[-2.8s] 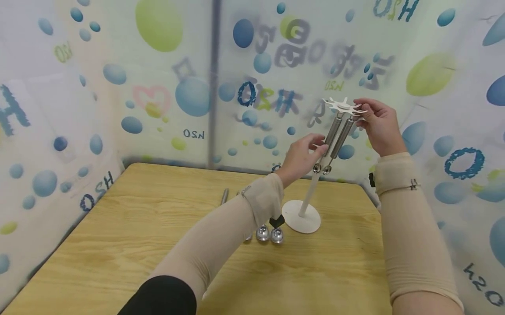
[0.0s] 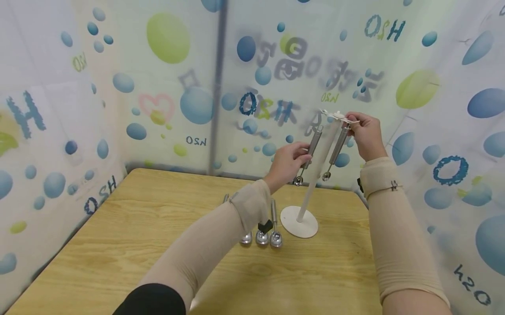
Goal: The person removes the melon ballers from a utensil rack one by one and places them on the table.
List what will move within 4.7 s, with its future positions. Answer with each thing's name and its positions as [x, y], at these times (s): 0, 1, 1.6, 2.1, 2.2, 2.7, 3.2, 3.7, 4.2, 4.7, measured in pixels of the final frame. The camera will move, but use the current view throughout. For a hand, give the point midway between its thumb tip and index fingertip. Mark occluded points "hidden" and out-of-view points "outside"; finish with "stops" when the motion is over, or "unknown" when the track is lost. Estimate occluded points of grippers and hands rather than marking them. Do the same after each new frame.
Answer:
small steel melon baller: [309, 154] [290, 157] [275, 161] [261, 164] [257, 164] [240, 167] [231, 172] [223, 178] [213, 187] [210, 194]
left hand: [309, 151] [290, 155] [275, 158] [260, 161] [256, 161] [240, 165] [232, 166] [222, 172] [211, 179] [208, 186]

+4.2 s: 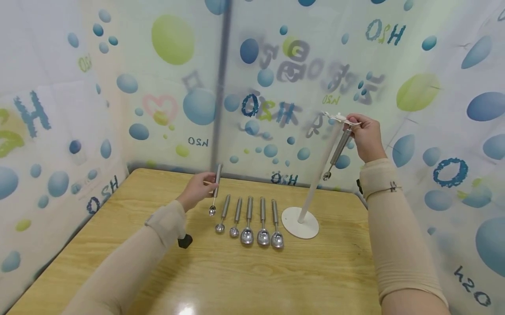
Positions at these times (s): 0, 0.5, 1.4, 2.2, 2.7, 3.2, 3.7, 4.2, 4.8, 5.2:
small steel melon baller: [216, 187] [213, 194] [210, 208] [213, 209] [221, 202] stops
small steel melon baller: [338, 152] [338, 152] [338, 152] [338, 152] [338, 152] [338, 152] [328, 148] [329, 149] [316, 154] [307, 158]
left hand: [213, 179] [210, 186] [208, 203] [207, 199] [242, 176] [294, 155] [324, 146] [327, 143] [314, 148] [306, 153]

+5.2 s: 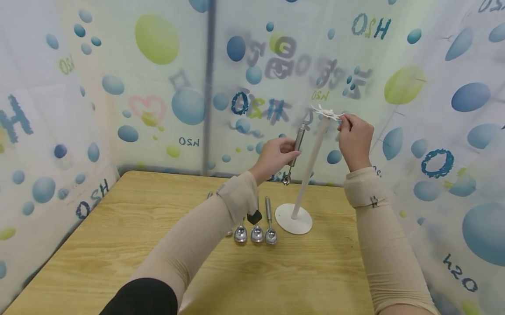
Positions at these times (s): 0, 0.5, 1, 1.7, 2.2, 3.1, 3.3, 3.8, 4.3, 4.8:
small steel melon baller: [295, 154] [287, 156] [281, 158] [269, 161] [263, 165] [242, 174] [238, 175] [228, 178] [218, 183] [203, 186]
left hand: [296, 149] [290, 149] [283, 152] [272, 157] [265, 161] [245, 170] [240, 171] [230, 174] [220, 177] [205, 181]

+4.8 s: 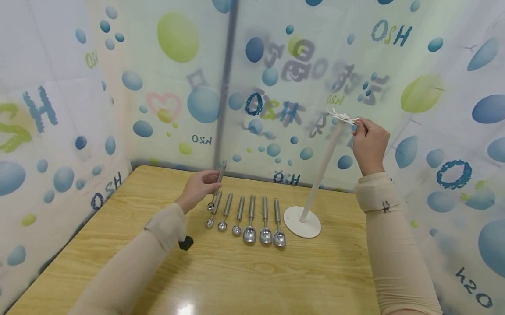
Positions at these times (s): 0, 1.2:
small steel melon baller: [218, 185] [203, 205]
left hand: [217, 179] [204, 198]

